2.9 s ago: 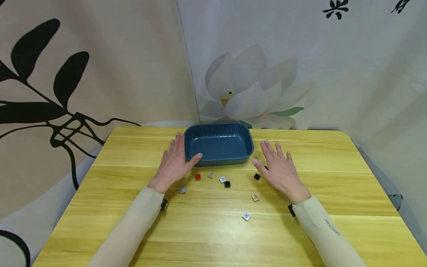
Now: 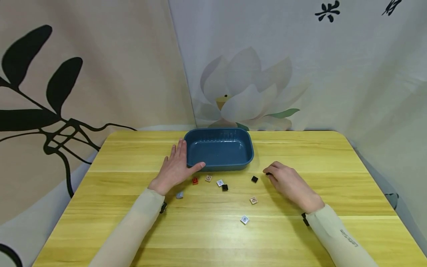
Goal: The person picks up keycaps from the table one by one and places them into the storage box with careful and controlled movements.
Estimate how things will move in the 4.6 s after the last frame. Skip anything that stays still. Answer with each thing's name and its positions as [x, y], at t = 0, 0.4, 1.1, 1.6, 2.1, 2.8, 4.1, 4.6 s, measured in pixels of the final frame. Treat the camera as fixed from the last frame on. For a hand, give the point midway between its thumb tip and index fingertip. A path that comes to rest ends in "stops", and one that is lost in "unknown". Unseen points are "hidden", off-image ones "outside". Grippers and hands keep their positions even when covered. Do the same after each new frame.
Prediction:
black square keycap: [268, 174] [265, 163] [242, 148] [231, 148] [229, 152] [230, 158] stops
right hand: [262, 174] [258, 163] [234, 149] [225, 148] [222, 153] [226, 146] [241, 192] [241, 202]

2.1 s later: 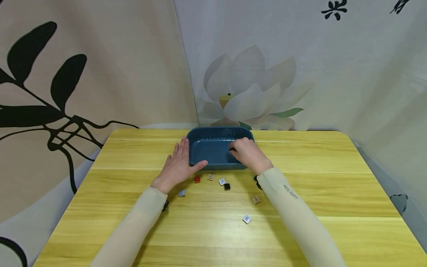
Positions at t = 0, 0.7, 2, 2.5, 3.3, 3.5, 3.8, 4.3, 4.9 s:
beige square keycap: [256, 200] [256, 200] hidden hidden hidden hidden hidden [260, 195] [263, 181]
right hand: [225, 152] [229, 145] [243, 191] [244, 202] [250, 204] [251, 204] [251, 203] [254, 196] [255, 183]

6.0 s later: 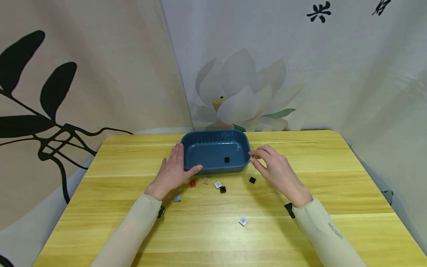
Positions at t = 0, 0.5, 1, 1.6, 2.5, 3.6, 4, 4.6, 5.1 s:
beige square keycap: [254, 157] [243, 149] [237, 148] [233, 150] hidden [233, 151] stops
right hand: [246, 159] [235, 149] [229, 148] [226, 150] [224, 153] [229, 160] [228, 174] [226, 199] [227, 220]

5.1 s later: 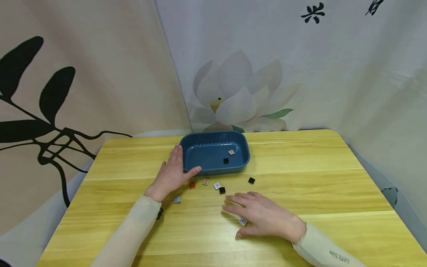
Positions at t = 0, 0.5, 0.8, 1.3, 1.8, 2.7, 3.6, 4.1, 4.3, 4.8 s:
white square keycap: [244, 222] [244, 222] [243, 218] [242, 213] [242, 207] [245, 185] [238, 153] [234, 153] [232, 154] [230, 156]
right hand: [225, 221] [232, 224] [234, 223] [236, 219] [237, 206] [239, 186] [231, 154] [226, 154] stops

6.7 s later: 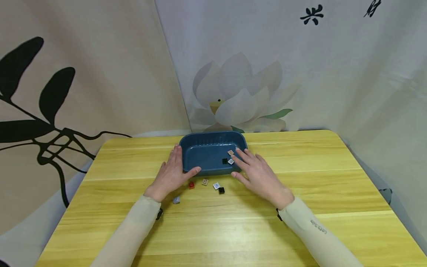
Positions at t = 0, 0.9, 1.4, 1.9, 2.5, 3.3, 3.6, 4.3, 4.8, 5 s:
black square keycap: [250, 181] [250, 181] [250, 181] [254, 189] [259, 184] [257, 172] [252, 167] [240, 148] [232, 146] [230, 145]
right hand: [227, 165] [234, 189] [238, 189] [248, 190] [253, 185] [250, 175] [245, 169] [232, 150] [225, 148] [222, 147]

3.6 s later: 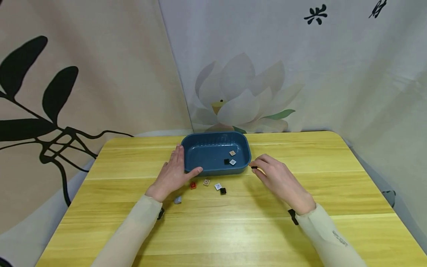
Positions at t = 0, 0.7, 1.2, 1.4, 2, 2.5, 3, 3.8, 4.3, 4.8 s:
black square keycap: [254, 168] [242, 149] [234, 146] [232, 146] [228, 152] [228, 156] stops
right hand: [247, 170] [234, 151] [227, 148] [224, 147] [223, 155] [222, 155] [227, 153] [216, 183] [212, 195] [215, 197]

